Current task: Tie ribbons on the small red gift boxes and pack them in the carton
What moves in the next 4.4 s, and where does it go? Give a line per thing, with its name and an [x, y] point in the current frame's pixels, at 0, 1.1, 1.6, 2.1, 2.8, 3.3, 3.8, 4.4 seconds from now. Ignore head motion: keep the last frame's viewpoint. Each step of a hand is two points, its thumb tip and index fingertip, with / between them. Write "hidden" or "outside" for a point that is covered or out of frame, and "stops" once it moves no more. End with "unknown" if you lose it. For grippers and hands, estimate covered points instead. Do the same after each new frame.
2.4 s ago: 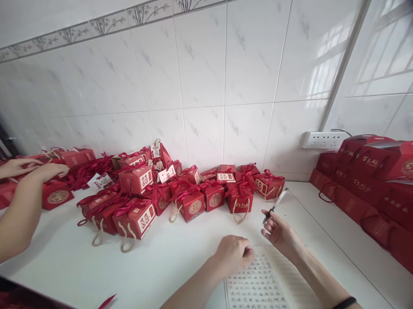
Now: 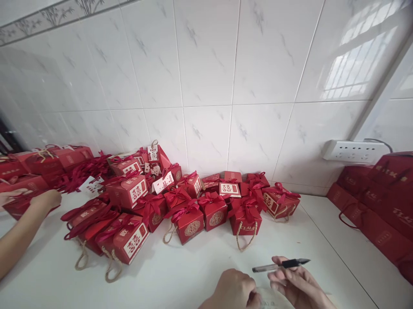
black and clear pen: [281, 265] [287, 268] [292, 269] [293, 265] [294, 266] [278, 264] [278, 261] [286, 257]
red triangular gift box with loop strap: [212, 180] [212, 180] [212, 180] [212, 180] [212, 180] [213, 178] [208, 176] [215, 155]
left hand: [255, 298]/[251, 301] [254, 298]/[250, 301] [253, 298]/[250, 302] [254, 298]/[250, 303] [242, 264]/[236, 275] [221, 182]/[217, 180] [213, 177]/[209, 174] [202, 163]/[210, 150]
right hand: [286, 265]/[277, 265] [289, 264]/[278, 272] [293, 266]/[289, 280] [295, 261]/[293, 281] [292, 254]/[290, 267] [274, 258]/[277, 268] [273, 258]/[276, 264] [284, 249]/[285, 260]

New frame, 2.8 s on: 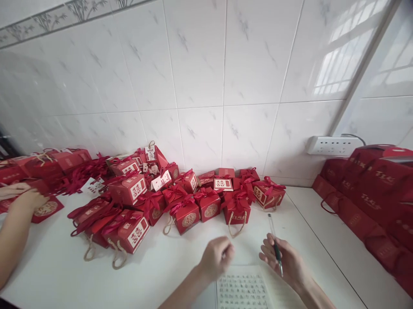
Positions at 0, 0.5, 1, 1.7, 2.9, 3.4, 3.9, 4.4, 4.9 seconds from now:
black and clear pen: [276, 245] [263, 246] [264, 244] [269, 239] hidden hidden outside [382, 296] [343, 297]
red triangular gift box with loop strap: [206, 178] [211, 176] [207, 174] [212, 156] hidden hidden [363, 286] [305, 301] [274, 282]
flat wooden stick: hidden hidden hidden hidden [192, 273] [228, 259] hidden hidden hidden
left hand: [232, 248]/[228, 257] [215, 179]/[212, 177] [208, 174]/[205, 172] [192, 161]/[200, 150] [206, 249]/[201, 246] [224, 256]/[224, 266] [273, 209]/[274, 190] [252, 210]/[246, 207] [259, 221]/[245, 207]
right hand: [273, 236]/[272, 247] [259, 241]/[263, 249] [259, 241]/[262, 247] [267, 232]/[269, 243] unknown

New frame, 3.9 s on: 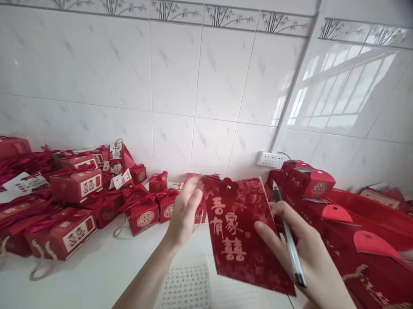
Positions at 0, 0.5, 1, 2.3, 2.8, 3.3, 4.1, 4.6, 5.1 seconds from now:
black and clear pen: [288, 234] [256, 239] [231, 240] [240, 242] [242, 249] [261, 239] [262, 231] [271, 235] [276, 238]
red triangular gift box with loop strap: [244, 232] [207, 248] [187, 234] [195, 254] [194, 255] [200, 254] [199, 261] [203, 259] [206, 257]
left hand: [203, 188]/[210, 177] [187, 187]/[185, 187] [187, 191]/[179, 182] [196, 217]/[210, 188] [198, 217]/[210, 187] [200, 220]/[212, 187] [213, 229]/[235, 211] [214, 228]/[239, 215] [205, 223]/[224, 198]
right hand: [258, 224]/[271, 233] [230, 234]/[235, 221] [208, 225]/[218, 228] [218, 236]/[215, 238] [221, 241]/[217, 244] [225, 231]/[230, 232] [229, 222]/[237, 226] [234, 223]/[247, 238] [250, 221]/[259, 193]

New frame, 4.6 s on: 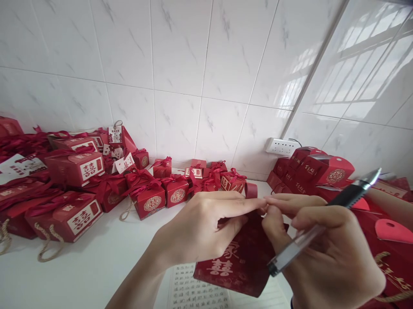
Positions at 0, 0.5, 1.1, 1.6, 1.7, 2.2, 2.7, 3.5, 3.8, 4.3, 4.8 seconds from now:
black and clear pen: [324, 223] [334, 227] [296, 224] [302, 224] [300, 224] [308, 233] [328, 211] [309, 197] [307, 203] [304, 218] [306, 204]
red triangular gift box with loop strap: [239, 249] [243, 247] [244, 248] [243, 244] [243, 244] [244, 247] [253, 232] [248, 167] [274, 173] [241, 162] [244, 181]
left hand: [242, 213]/[274, 200] [230, 208]/[255, 180] [233, 207]/[250, 173] [241, 198]/[229, 155] [242, 197]/[230, 159] [243, 199]/[234, 173] [241, 214]/[238, 204] [218, 164]/[232, 164] [247, 209]/[243, 165] [217, 163]/[228, 165] [219, 166]/[237, 180]
right hand: [266, 209]/[289, 226] [289, 207]/[307, 173] [251, 202]/[266, 210] [256, 197]/[281, 215] [256, 197]/[282, 215] [257, 199]/[285, 216] [297, 184]/[302, 194] [281, 177]/[284, 179] [285, 170]/[265, 174] [262, 207]/[280, 193] [270, 190]/[289, 165]

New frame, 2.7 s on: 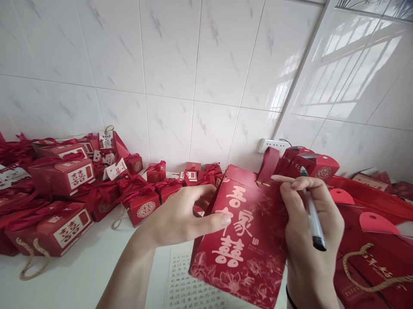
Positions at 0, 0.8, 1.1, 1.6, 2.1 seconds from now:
black and clear pen: [312, 209] [295, 196] [293, 202] [288, 217] [291, 203]
red triangular gift box with loop strap: [244, 233] [238, 170] [262, 175] [231, 165] [234, 184]
left hand: [231, 217]/[229, 206] [207, 168]/[222, 167] [235, 211]/[232, 168] [208, 167]/[219, 168] [211, 170]/[229, 183]
right hand: [283, 184]/[288, 193] [269, 178]/[272, 180] [272, 172]/[255, 175] [251, 208]/[266, 194] [259, 191]/[275, 167]

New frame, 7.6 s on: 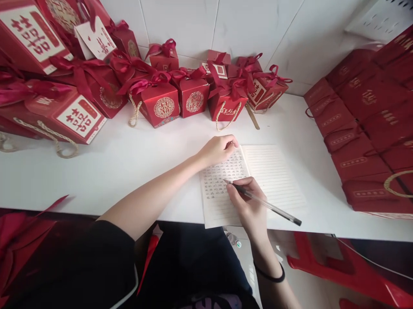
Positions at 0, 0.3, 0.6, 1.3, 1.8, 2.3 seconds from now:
right hand: [228, 183]/[232, 188] [228, 183]/[233, 191] [227, 184]/[235, 197] [227, 187]/[237, 202] stops

